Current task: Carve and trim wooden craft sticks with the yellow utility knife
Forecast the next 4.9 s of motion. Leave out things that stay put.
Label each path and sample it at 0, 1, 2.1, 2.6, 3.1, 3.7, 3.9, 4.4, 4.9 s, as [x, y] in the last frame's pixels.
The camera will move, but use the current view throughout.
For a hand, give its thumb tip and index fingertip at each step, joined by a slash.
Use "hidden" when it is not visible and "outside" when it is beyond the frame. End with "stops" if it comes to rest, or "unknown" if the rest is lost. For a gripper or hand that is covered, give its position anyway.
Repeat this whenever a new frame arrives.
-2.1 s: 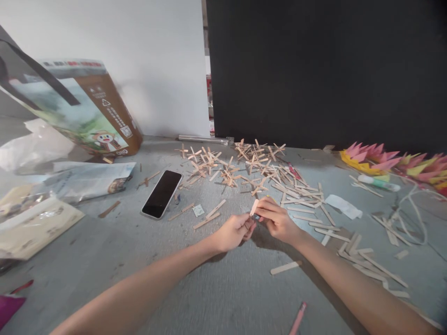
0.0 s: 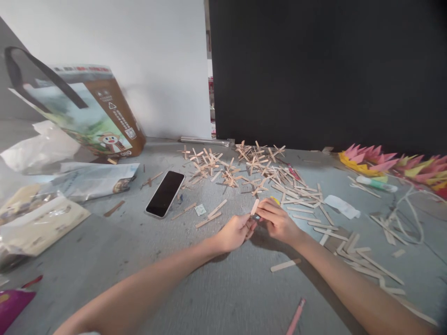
yellow and black utility knife: [265, 211] [262, 213] [261, 210] [262, 208] [267, 209] [270, 209] [270, 209] [270, 209] [274, 230]
wooden craft stick: [254, 208] [252, 208] [246, 200] [248, 200] [250, 201] [244, 201] [249, 200] stops
left hand: [257, 223]/[249, 231] [255, 223]/[249, 231] [249, 209]/[249, 221] [251, 209]/[247, 210] [253, 210]/[245, 215] [251, 207]/[245, 218] [251, 207]/[253, 221] [250, 206]/[250, 212] [246, 208]/[250, 214]
right hand: [263, 216]/[253, 218] [261, 215]/[249, 215] [262, 214]/[253, 210] [257, 213]/[253, 206] [257, 212]/[254, 200] [265, 212]/[262, 205] [266, 211]/[262, 206] [264, 211]/[259, 206] [258, 211]/[263, 223]

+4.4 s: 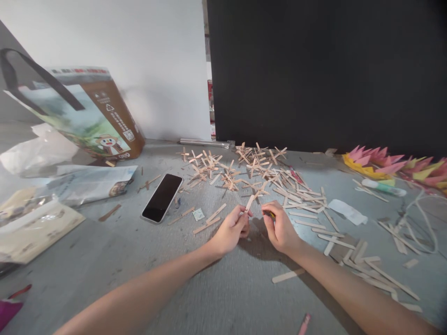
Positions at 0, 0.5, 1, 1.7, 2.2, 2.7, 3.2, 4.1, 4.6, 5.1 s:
yellow and black utility knife: [271, 215] [276, 238] [276, 241] [279, 249] [278, 251] [280, 251] [282, 248] [280, 250] [271, 238] [260, 227]
wooden craft stick: [249, 205] [251, 203] [252, 205] [253, 208] [253, 209] [252, 208] [252, 208] [252, 208] [246, 201] [240, 197]
left hand: [250, 211]/[250, 218] [246, 213]/[250, 219] [248, 218]/[248, 225] [249, 219]/[249, 226] [248, 220]/[247, 227] [247, 219]/[247, 226] [247, 220]/[249, 225] [247, 221]/[247, 227] [246, 213]/[245, 220] [240, 206]/[243, 214]
right hand: [265, 216]/[260, 211] [258, 217]/[263, 231] [258, 219]/[265, 233] [258, 219]/[265, 236] [255, 220]/[263, 238] [252, 218]/[259, 233] [253, 218]/[259, 230] [252, 219]/[257, 231] [250, 213]/[251, 222] [259, 228]/[249, 216]

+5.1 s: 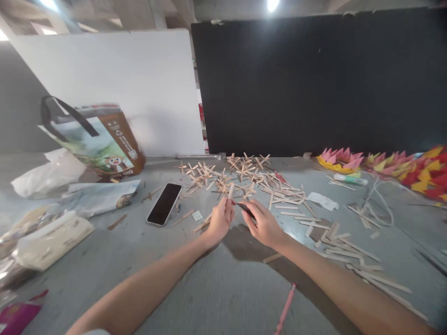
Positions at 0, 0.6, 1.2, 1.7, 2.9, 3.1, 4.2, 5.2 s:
left hand: [231, 199]/[235, 207] [232, 204]/[229, 214] stops

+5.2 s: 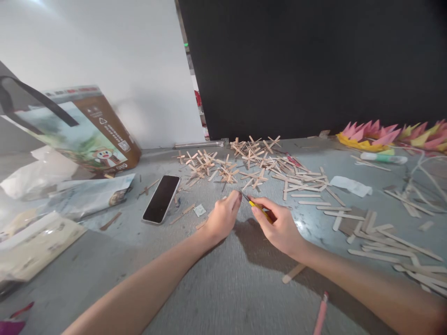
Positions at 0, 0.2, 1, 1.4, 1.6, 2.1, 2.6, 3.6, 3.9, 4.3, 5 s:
yellow and black utility knife: [261, 209] [260, 210] [257, 205] [260, 217] [260, 217] [260, 217] [260, 218] [264, 218] [268, 215] [266, 218] [266, 214]
wooden craft stick: [245, 187] [245, 187] [230, 179] [239, 181] [240, 182] stops
left hand: [238, 199]/[238, 207] [238, 199]/[238, 207] [232, 185]/[230, 184] [237, 190]/[235, 192] [238, 192]/[236, 193] stops
right hand: [254, 209]/[248, 203] [253, 211]/[248, 202] [257, 204]/[250, 195] [255, 201]/[248, 195] [256, 202]/[248, 195] [255, 202]/[247, 199] [254, 202]/[251, 209] [255, 199]/[247, 204] stops

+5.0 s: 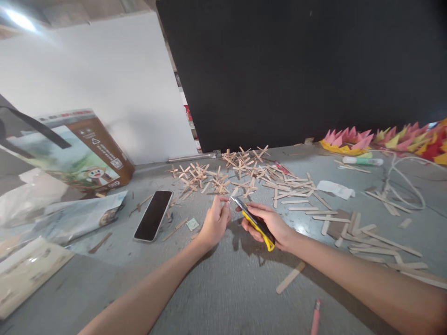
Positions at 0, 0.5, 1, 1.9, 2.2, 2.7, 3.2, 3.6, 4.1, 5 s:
yellow and black utility knife: [256, 224] [255, 227] [263, 199] [255, 209] [254, 210] [249, 215] [245, 212] [244, 213] [245, 214] [240, 216]
wooden craft stick: [233, 195] [232, 195] [232, 194] [233, 207] [235, 207] [216, 198] [217, 197] [218, 198] [220, 198] [216, 200]
left hand: [229, 203]/[229, 205] [228, 203]/[228, 204] [229, 203]/[228, 204] [235, 205]/[230, 211] [240, 211]/[238, 218] [225, 199]/[217, 196] [226, 201]/[218, 188] [227, 202]/[219, 188] stops
right hand: [247, 208]/[237, 210] [246, 208]/[237, 212] [262, 199]/[253, 191] [243, 215]/[248, 213] [242, 216]/[247, 215] [244, 219]/[243, 201] [245, 218]/[236, 205] [245, 218]/[234, 205] [247, 220]/[235, 206] [244, 215]/[237, 211]

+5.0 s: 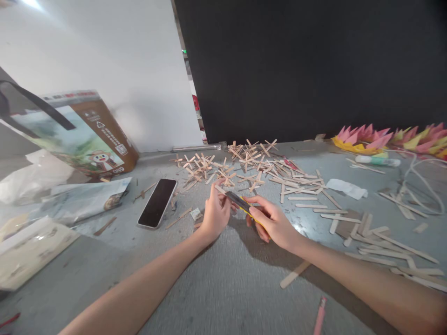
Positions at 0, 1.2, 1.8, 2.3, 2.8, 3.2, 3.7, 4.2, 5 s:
wooden craft stick: [221, 191] [220, 179] [223, 183] [225, 185] [225, 187] [229, 186] [230, 188] [230, 187] [231, 192]
left hand: [233, 197]/[226, 182] [223, 185]/[220, 189] [223, 185]/[222, 193] [225, 189]/[222, 191] [229, 191]/[224, 190] [231, 195]/[230, 182] [233, 193]/[233, 181] stops
right hand: [251, 208]/[243, 203] [254, 212]/[243, 199] [252, 212]/[243, 202] [252, 213]/[244, 202] [253, 211]/[245, 200] [254, 210]/[242, 196] stops

